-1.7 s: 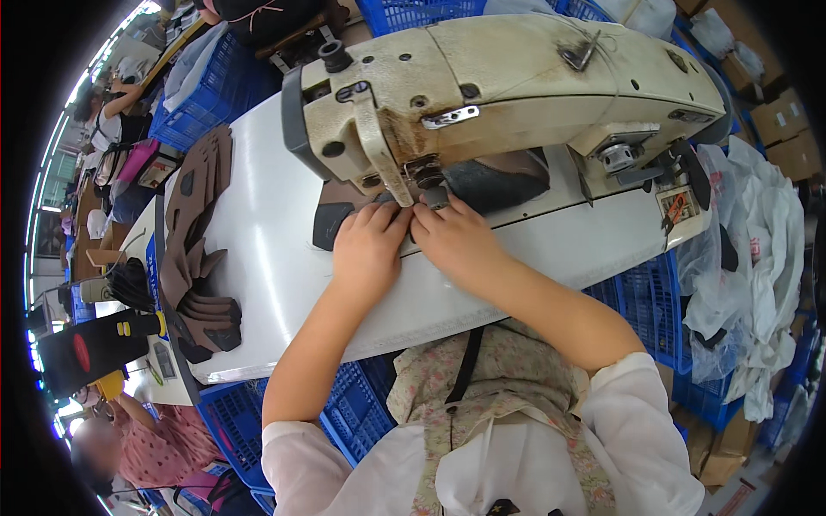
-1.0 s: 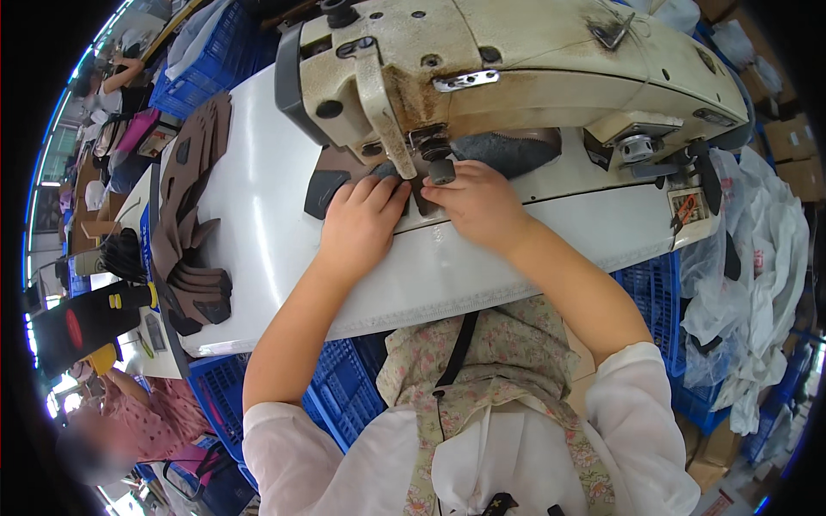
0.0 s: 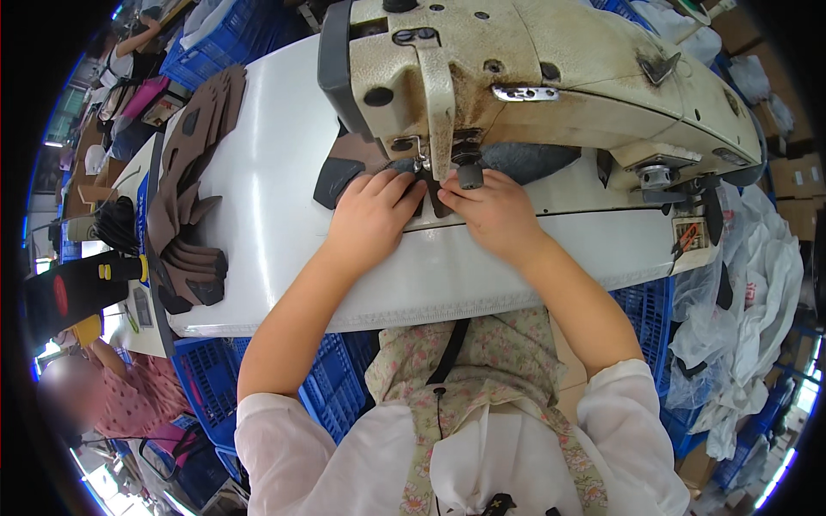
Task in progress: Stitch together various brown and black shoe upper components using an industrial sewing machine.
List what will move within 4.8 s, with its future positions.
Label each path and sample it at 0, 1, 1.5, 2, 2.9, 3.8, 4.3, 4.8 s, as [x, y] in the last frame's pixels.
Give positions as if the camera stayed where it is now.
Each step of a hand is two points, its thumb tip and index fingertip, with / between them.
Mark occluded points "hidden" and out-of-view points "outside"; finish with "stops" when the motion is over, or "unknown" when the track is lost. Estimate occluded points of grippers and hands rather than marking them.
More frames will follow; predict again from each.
brown shoe upper with black panels: [419, 173] [417, 172] [418, 168] [396, 162] [390, 162] [367, 152] [351, 143] [347, 142]
left hand: [402, 212]/[419, 185] [396, 213]/[423, 184] [400, 212]/[417, 186] [404, 206]/[416, 180] [391, 209]/[406, 189] [396, 197]/[408, 183] [402, 181]/[403, 175] [398, 177]/[405, 169]
right hand: [462, 208]/[445, 195] [465, 210]/[443, 197] [467, 206]/[441, 192] [465, 202]/[444, 189] [463, 190]/[442, 186] [453, 180]/[456, 169] [458, 169]/[458, 167] [451, 164]/[454, 162]

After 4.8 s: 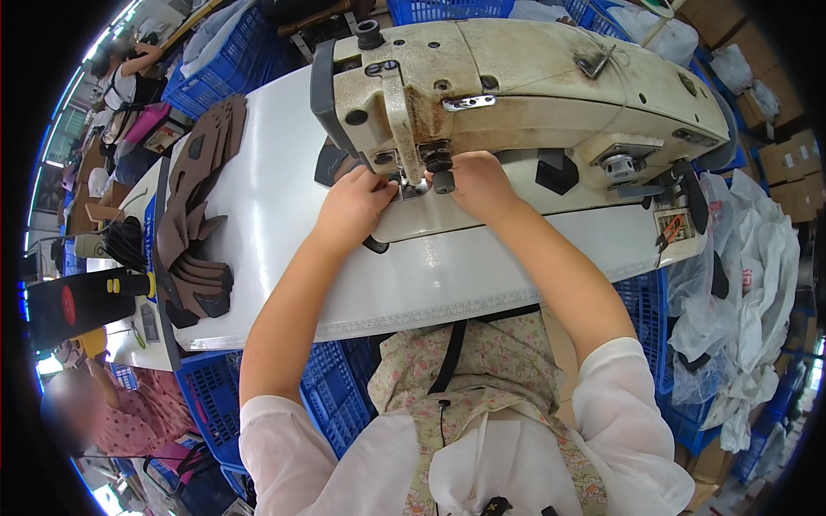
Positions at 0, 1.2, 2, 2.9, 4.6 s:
brown shoe upper with black panels: [341, 164] [334, 170] [333, 168] [343, 159] [427, 154]
left hand: [388, 194]/[395, 187] [379, 197]/[392, 188] [379, 197]/[391, 187] [371, 196]/[394, 178] [367, 187]/[391, 156]
right hand: [436, 180]/[439, 178] [436, 181]/[433, 177] [439, 179]/[437, 178] [749, 119]/[753, 111] [664, 237]/[663, 234]

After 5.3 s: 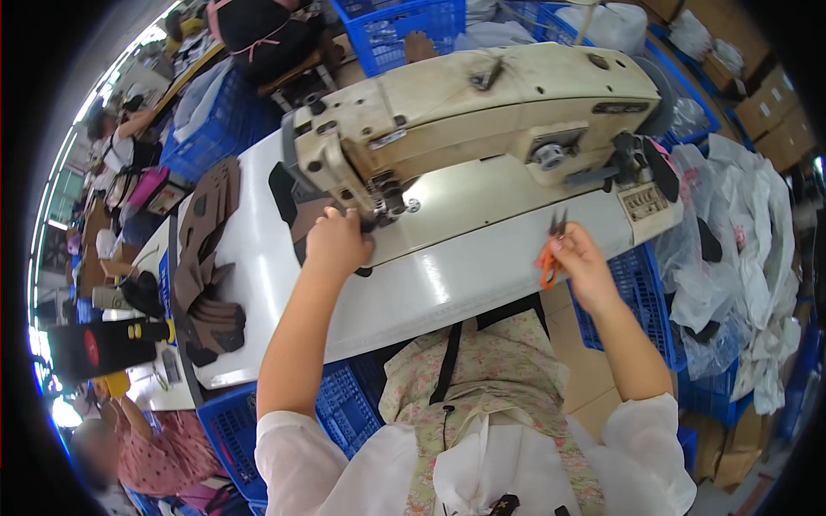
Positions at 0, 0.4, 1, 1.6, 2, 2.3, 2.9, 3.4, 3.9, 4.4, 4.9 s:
brown shoe upper with black panels: [305, 206] [307, 200] [319, 204] [316, 206] [295, 212] [282, 219] [283, 217] [252, 186] [225, 335] [252, 374] [283, 395]
orange-handled thread snips: [552, 250] [402, 272] [399, 250] [396, 270] [416, 281] [368, 254] [357, 248] [401, 296] [407, 324] [375, 343] [391, 345]
left hand: [362, 240]/[350, 217] [371, 241]/[340, 216] [386, 248]/[361, 220] [385, 248]/[357, 222] [348, 251]/[331, 234] [338, 260]/[316, 248] [339, 260]/[316, 244] [247, 214]/[243, 224] [162, 357]/[174, 341] [201, 406]/[209, 380] [255, 443]/[246, 403]
right hand: [554, 239]/[549, 239] [376, 289]/[372, 248] [366, 238]/[373, 196] [374, 275]/[352, 237] [398, 293]/[378, 250] [382, 259]/[365, 236] [370, 254]/[354, 233] [408, 310]/[390, 278] [409, 336]/[383, 303] [372, 362]/[368, 339] [380, 378]/[378, 354]

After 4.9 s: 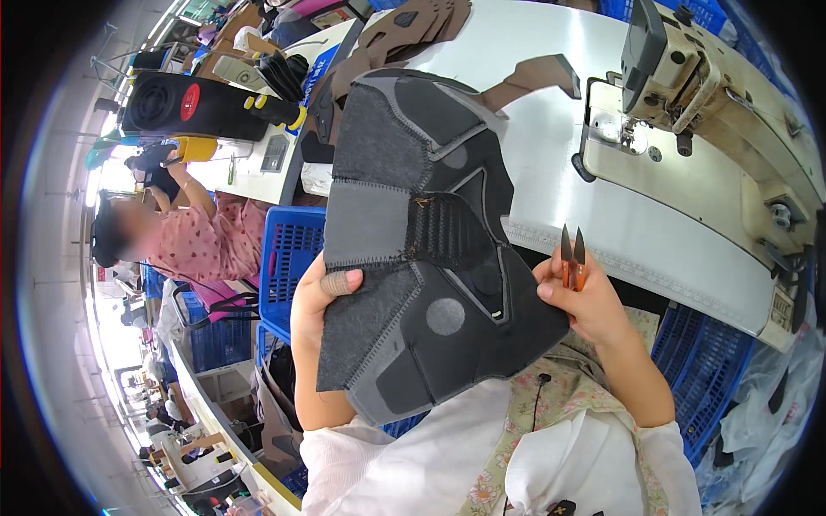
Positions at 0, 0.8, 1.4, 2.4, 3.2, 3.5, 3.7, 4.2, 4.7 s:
brown shoe upper with black panels: [426, 239] [447, 242] [443, 241] [439, 245] [460, 256] [452, 260] [417, 268] [398, 251] [402, 253]
orange-handled thread snips: [573, 262] [560, 280] [544, 288] [557, 291] [547, 265] [548, 269] [572, 239] [441, 388] [433, 387]
left hand: [360, 276]/[367, 223] [387, 289]/[398, 234] [362, 285]/[377, 231] [388, 297]/[391, 263] [424, 312]/[436, 276] [424, 311]/[435, 277] [425, 293]/[426, 269] [419, 203]/[416, 190] [433, 181]/[430, 164]
right hand: [538, 287]/[546, 261] [529, 299]/[543, 284] [518, 310]/[531, 296] [547, 311]/[552, 259] [556, 286]/[563, 266] [551, 275]/[566, 268] [555, 264]/[564, 218] [474, 387]/[435, 373] [466, 386]/[435, 383]

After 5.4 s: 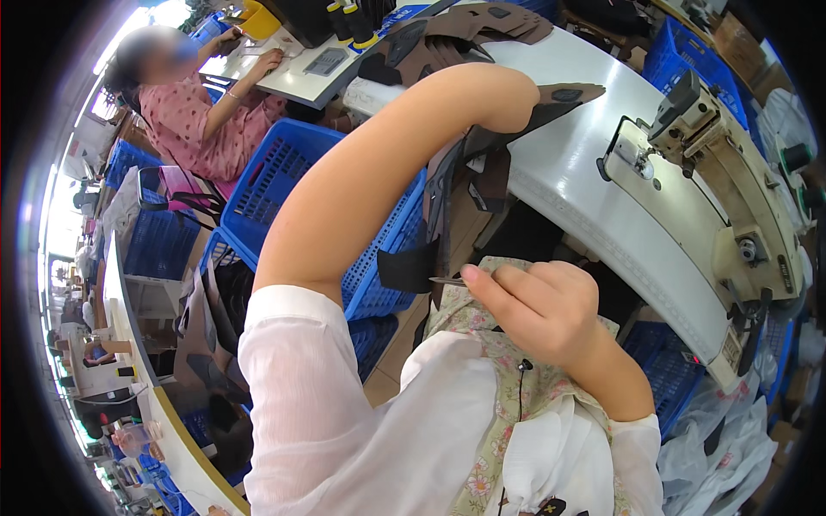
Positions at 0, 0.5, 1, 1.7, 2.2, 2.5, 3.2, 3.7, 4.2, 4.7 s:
brown shoe upper with black panels: [471, 155] [491, 184] [464, 194] [120, 302] [209, 317] [202, 324] hidden hidden hidden hidden
orange-handled thread snips: [452, 280] [519, 292] [499, 390] [446, 324] [464, 293] [574, 192] [608, 203] [604, 210] [670, 274] [720, 348]
brown shoe upper with black panels: hidden hidden hidden hidden hidden [441, 32] [463, 22] outside [600, 176] [595, 202]
left hand: [514, 118]/[508, 108] [523, 114]/[522, 113] [496, 109]/[498, 108] [152, 330]/[149, 326] [227, 328]/[223, 333] [265, 248]/[260, 253] [431, 35]/[443, 5] outside [546, 179]/[553, 108] [562, 188]/[553, 128]
right hand: [494, 294]/[478, 277] [541, 317]/[538, 278] [527, 371]/[526, 353] [475, 326]/[463, 300] [484, 306]/[478, 275] [572, 214]/[574, 194] [601, 219]/[602, 206] [592, 225]/[596, 210] [651, 278]/[656, 265] [714, 353]/[717, 343]

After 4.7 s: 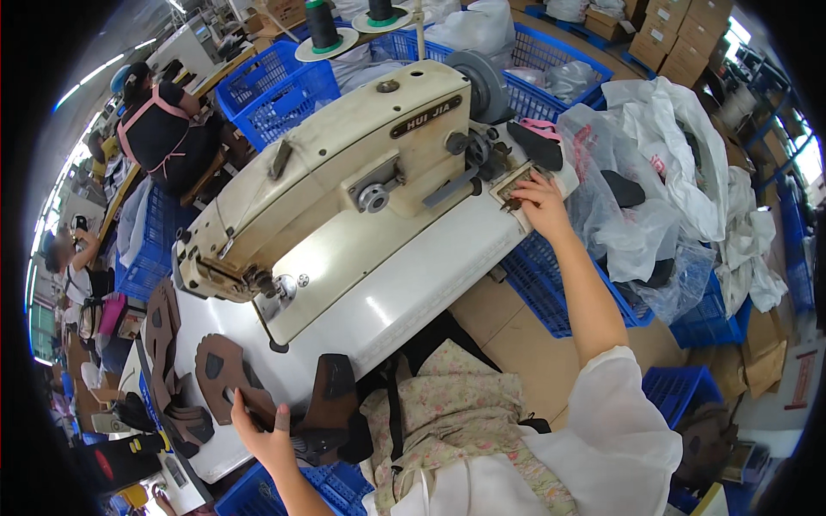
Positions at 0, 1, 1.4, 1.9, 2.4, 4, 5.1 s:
orange-handled thread snips: [515, 201] [529, 190] stops
brown shoe upper with black panels: [284, 419] [292, 407] [296, 402] [310, 399] [329, 392] [343, 382] [328, 364]
small black patch piece: [537, 146] [552, 147] [441, 353] [417, 345] [419, 336] [455, 307] [312, 319]
left hand: [284, 404]/[237, 388] [305, 395]/[256, 377] [330, 377]/[273, 355] [333, 353]/[303, 335] [277, 315]/[265, 303] [313, 388]/[305, 348] [320, 364]/[318, 323]
right hand: [523, 200]/[513, 194] [558, 126]/[563, 120] [487, 357]/[428, 330] [459, 348]/[417, 327] [455, 334]/[419, 321] [485, 297]/[450, 290] [342, 330]/[330, 305]

